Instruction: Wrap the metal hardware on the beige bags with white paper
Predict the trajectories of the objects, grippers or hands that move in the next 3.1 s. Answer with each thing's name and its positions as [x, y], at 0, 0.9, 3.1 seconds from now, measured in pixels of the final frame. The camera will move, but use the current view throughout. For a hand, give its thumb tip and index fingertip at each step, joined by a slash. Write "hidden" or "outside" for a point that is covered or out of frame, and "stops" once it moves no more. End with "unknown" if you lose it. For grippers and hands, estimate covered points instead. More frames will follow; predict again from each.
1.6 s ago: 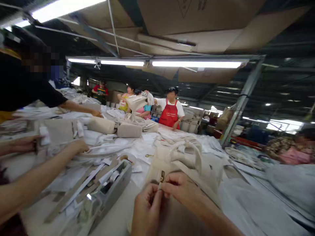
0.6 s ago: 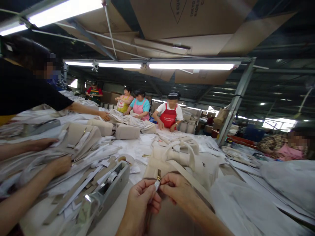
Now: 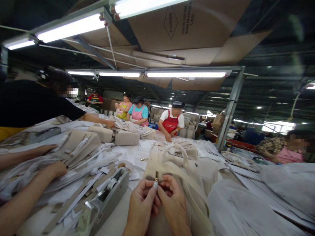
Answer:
beige backpack with gold buckle: [173, 193] [172, 190] [171, 201]
left hand: [159, 184]/[158, 189] [156, 186]/[147, 186] [150, 207]/[152, 198]
right hand: [157, 186]/[161, 179] [162, 186]/[159, 178] [193, 197]/[188, 182]

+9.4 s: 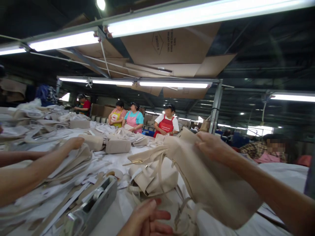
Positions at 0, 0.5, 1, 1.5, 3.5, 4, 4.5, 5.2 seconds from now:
beige backpack with gold buckle: [214, 180] [167, 218] [171, 211] [161, 213] hidden hidden [157, 196] [154, 199]
translucent white plastic bag: hidden [225, 211] [225, 211] [225, 211] [247, 220] [232, 213] [215, 202] [215, 202]

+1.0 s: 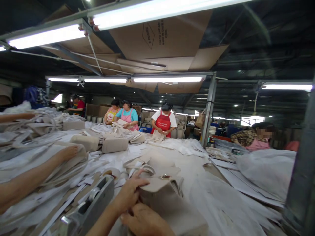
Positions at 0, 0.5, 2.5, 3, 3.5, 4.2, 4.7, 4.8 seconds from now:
beige backpack with gold buckle: [167, 206] [157, 209] hidden hidden [152, 193] [149, 197] [148, 190] [148, 192]
translucent white plastic bag: [221, 205] [221, 205] [239, 209] [224, 204] [208, 194] stops
left hand: [138, 193]/[148, 188] [133, 186]/[137, 190] unknown

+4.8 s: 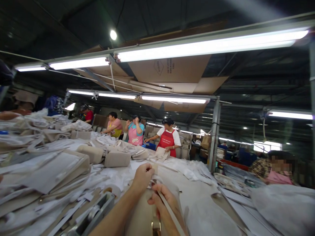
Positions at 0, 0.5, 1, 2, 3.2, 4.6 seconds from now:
beige backpack with gold buckle: [152, 215] [153, 232] [154, 233] outside [152, 235] [152, 221]
left hand: [152, 171]/[152, 175] [156, 194]/[160, 199] [155, 191]/[156, 196] [153, 209]/[155, 209] [159, 193]/[156, 209] [148, 189]/[149, 194]
right hand: [153, 193]/[150, 192] [155, 196]/[151, 193] [157, 209]/[156, 194] [155, 201]/[155, 184] [155, 207]/[158, 205] [156, 224]/[160, 223]

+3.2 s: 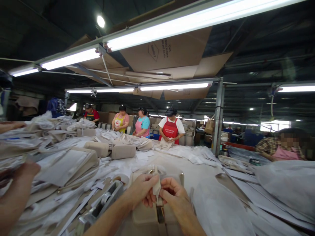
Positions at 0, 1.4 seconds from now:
beige backpack with gold buckle: [157, 213] [157, 202]
left hand: [161, 178]/[160, 191] [152, 175]/[152, 179]
right hand: [159, 190]/[161, 188] [160, 204]/[164, 203]

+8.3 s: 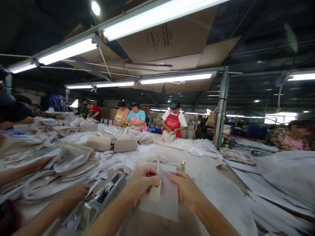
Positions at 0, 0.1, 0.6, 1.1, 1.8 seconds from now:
beige backpack with gold buckle: [162, 210] [160, 208] [159, 199] [159, 202] [163, 202]
white paper sheet: [161, 191] [160, 189] [160, 183] [159, 181] [164, 185]
left hand: [161, 180]/[158, 179] [161, 181]/[157, 179] [159, 180]/[155, 180] [161, 182]/[156, 181] [165, 175]/[164, 176]
right hand: [165, 173]/[163, 175] [163, 171]/[162, 174] [159, 170]/[158, 170] [157, 170]/[158, 167] [163, 173]/[162, 167]

